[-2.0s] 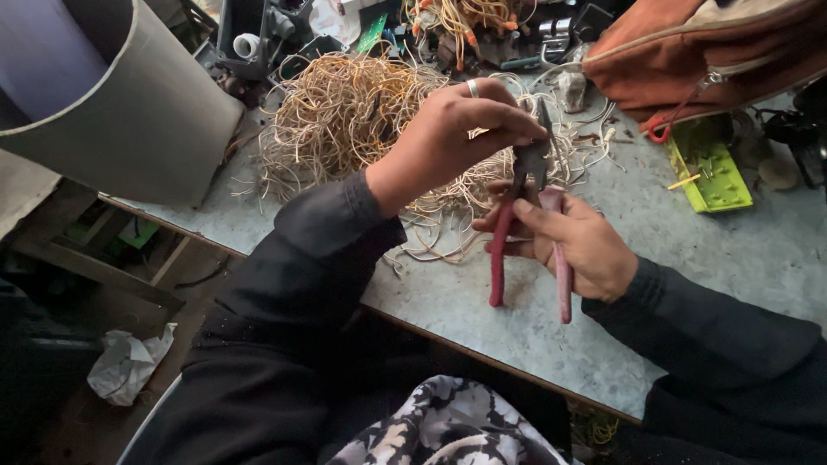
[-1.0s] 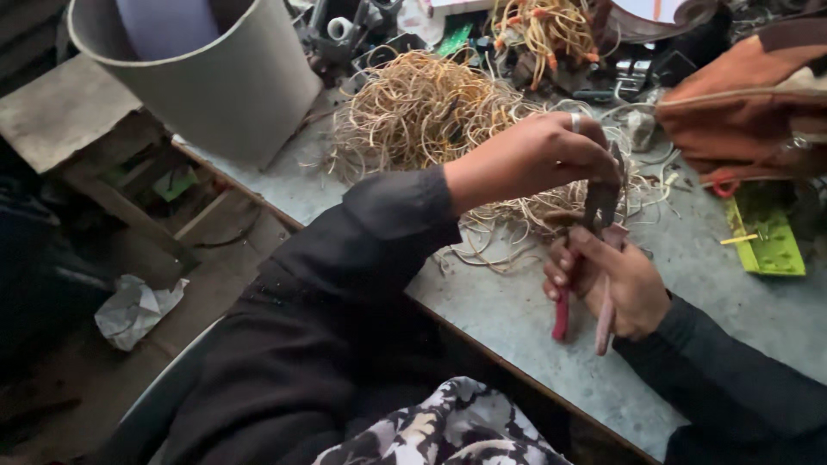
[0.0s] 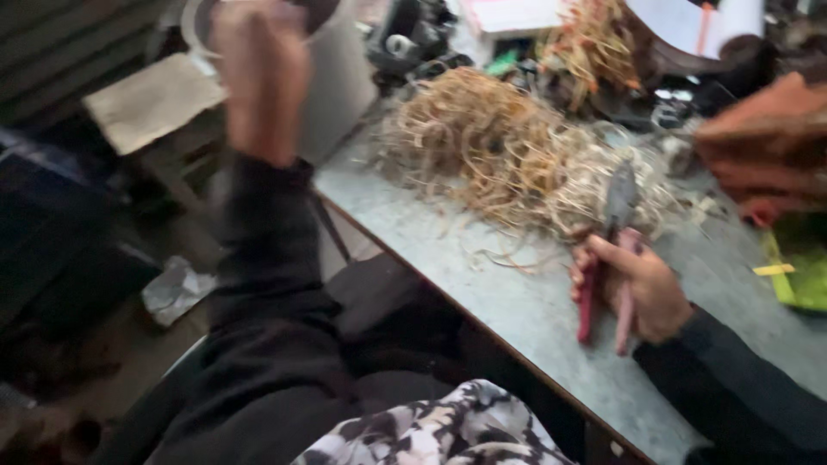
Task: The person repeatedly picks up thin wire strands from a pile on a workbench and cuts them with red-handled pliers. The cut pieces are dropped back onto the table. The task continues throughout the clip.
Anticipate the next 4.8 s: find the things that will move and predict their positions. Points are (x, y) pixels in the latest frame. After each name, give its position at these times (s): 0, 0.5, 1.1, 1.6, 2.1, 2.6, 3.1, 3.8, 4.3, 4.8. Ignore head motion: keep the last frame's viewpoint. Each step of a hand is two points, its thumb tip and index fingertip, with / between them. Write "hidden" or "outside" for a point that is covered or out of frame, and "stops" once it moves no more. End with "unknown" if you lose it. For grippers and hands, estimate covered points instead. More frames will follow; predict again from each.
red-handled pliers: (612, 240) (613, 227) (627, 257) (624, 250) (607, 243) (604, 242) (604, 245) (597, 247) (602, 255) (612, 256)
left hand: (315, 16)/(304, 7) (638, 160)/(656, 143) (611, 184)/(614, 176) (603, 156)/(612, 137) (611, 143)/(629, 128) (630, 140)/(635, 124) (637, 154)/(642, 139) (631, 160)/(640, 141) (627, 162)/(641, 150) (635, 160)/(646, 145)
right hand: (601, 242)/(584, 241) (613, 219)/(592, 224) (633, 244)/(606, 250) (619, 231)/(588, 230) (594, 246)/(583, 238) (590, 245)/(577, 254) (593, 245)/(575, 247) (587, 246)/(572, 242) (596, 264)/(576, 259) (601, 261)/(594, 259)

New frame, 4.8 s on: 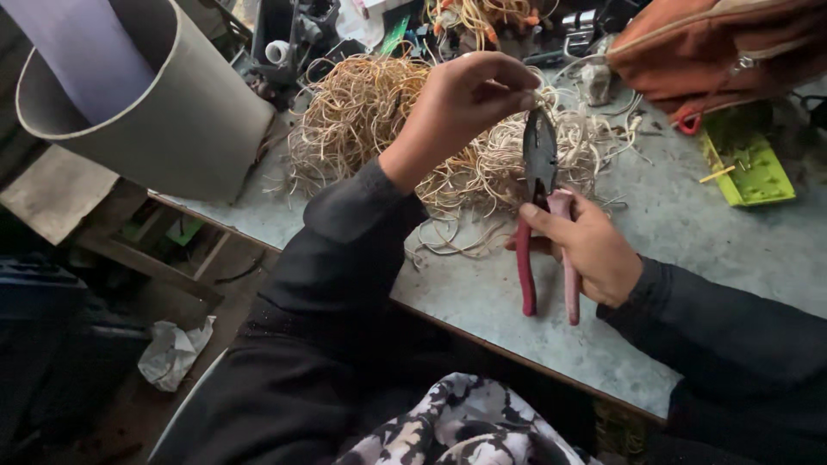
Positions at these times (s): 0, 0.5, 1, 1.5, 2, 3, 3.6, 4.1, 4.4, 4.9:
red-handled pliers: (543, 199) (538, 200) (536, 200) (538, 204) (541, 203) (555, 209) (545, 174) (545, 145) (556, 151) (555, 151)
left hand: (528, 97)/(534, 78) (524, 102)/(536, 80) (514, 101)/(531, 88) (523, 132)/(535, 118) (527, 150)/(538, 140) (533, 141)/(541, 125) (526, 126)/(529, 104) (519, 107)/(523, 92) (520, 118)/(527, 109) (520, 114)/(527, 96)
right hand: (533, 208)/(528, 207) (536, 213)/(519, 199) (536, 213)/(518, 200) (535, 218)/(518, 204) (538, 217)/(519, 203) (533, 208)/(530, 216) (550, 164)/(528, 162) (564, 159)/(534, 147) (576, 151)/(538, 161) (575, 164)/(554, 150)

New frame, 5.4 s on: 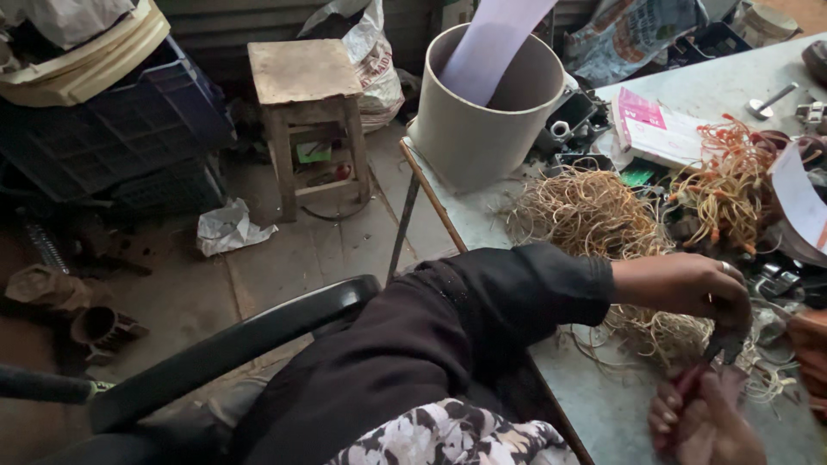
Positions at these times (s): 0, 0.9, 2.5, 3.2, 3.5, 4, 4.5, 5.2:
red-handled pliers: (711, 367) (697, 371) (697, 390) (696, 366) stops
left hand: (732, 322)/(747, 320) (525, 73)/(510, 71) (699, 231)/(723, 227) (661, 292)/(690, 295) (659, 296)/(673, 295) (695, 291)/(705, 280) (672, 298)/(694, 300) (676, 301)/(695, 299)
right hand: (713, 375)/(675, 371) (692, 386)/(649, 367) (694, 412)/(658, 390) (690, 387)/(663, 369) (689, 384)/(661, 364) stops

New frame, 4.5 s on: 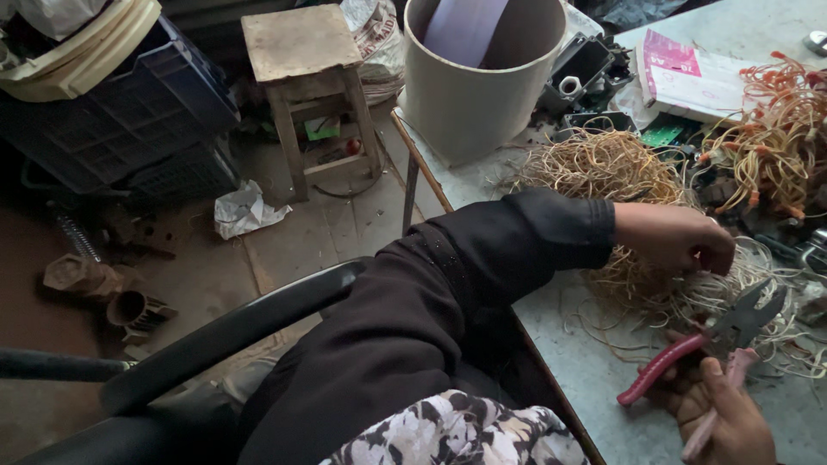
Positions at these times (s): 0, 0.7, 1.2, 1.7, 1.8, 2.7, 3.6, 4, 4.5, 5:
left hand: (698, 269)/(722, 271) (701, 272)/(723, 270) (694, 270)/(717, 268) (694, 273)/(702, 267) (695, 276)/(702, 268) (709, 282)/(728, 275) (718, 275)/(735, 269) (702, 278)/(727, 281) (740, 262)/(752, 253) (738, 275)/(766, 262)

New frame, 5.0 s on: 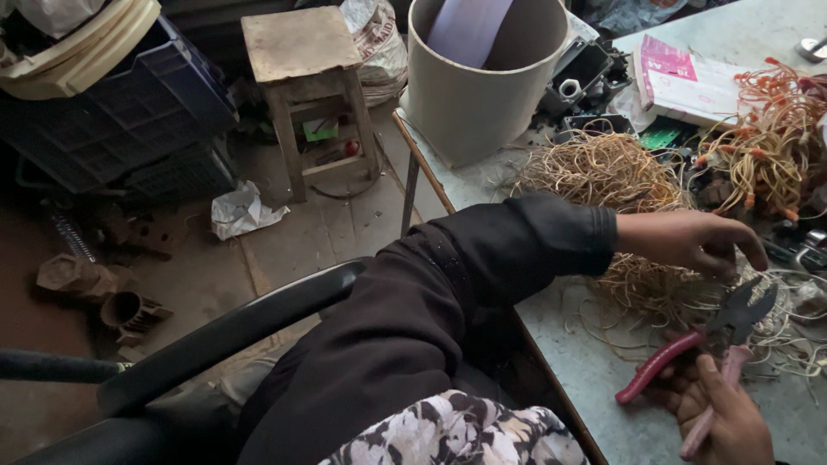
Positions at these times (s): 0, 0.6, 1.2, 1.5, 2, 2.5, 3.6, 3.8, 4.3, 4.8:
red-handled pliers: (718, 340) (717, 341) (710, 335) (699, 362) (682, 365) (690, 373) (688, 354) (696, 353) (701, 361) (691, 361)
left hand: (733, 276)/(761, 264) (744, 256)/(749, 250) (736, 263)/(760, 254) (729, 280)/(754, 271) (745, 293)/(763, 290) (742, 295)/(756, 293) (722, 314)/(735, 315) (714, 313)/(737, 307) (742, 259)/(766, 234) unknown
right hand: (712, 359)/(684, 344) (708, 359)/(684, 341) (705, 354)/(677, 338) (694, 385)/(652, 361) (683, 391)/(642, 360) (696, 394)/(651, 359) (692, 365)/(658, 346) (694, 372)/(663, 349) (682, 376)/(663, 365) (678, 373)/(655, 350)

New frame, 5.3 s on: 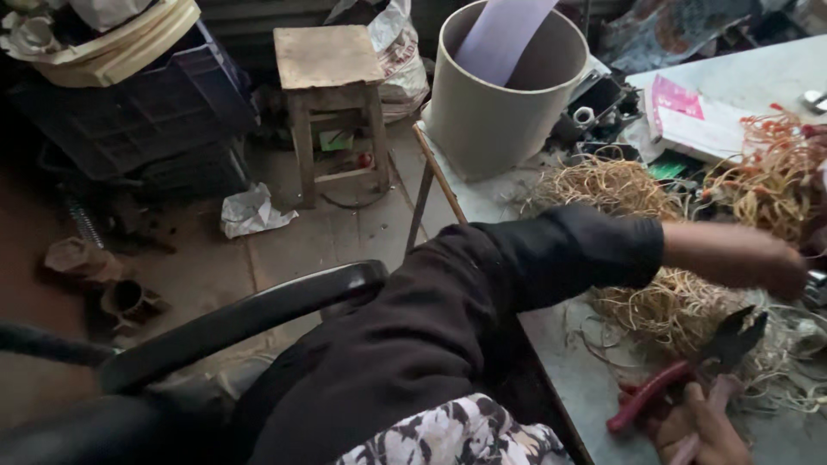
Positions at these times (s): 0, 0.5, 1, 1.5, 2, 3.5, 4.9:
red-handled pliers: (703, 375) (698, 366) (718, 381) (738, 392) (740, 392) (731, 387) (709, 389)
tangle of white wires: (742, 323) (742, 323) (742, 323) (790, 288) (772, 322) (776, 331) (776, 331)
left hand: (778, 296)/(797, 297) (745, 282)/(758, 277) (751, 304)/(776, 297) (743, 252)/(756, 247) (753, 297)/(768, 295) (772, 275)/(794, 269) (762, 267)/(772, 266)
right hand: (695, 387)/(666, 367) (695, 386)/(664, 366) (712, 397)/(682, 361) (719, 403)/(695, 368) (724, 403)/(697, 368) (715, 399)/(692, 365) (697, 409)/(673, 363)

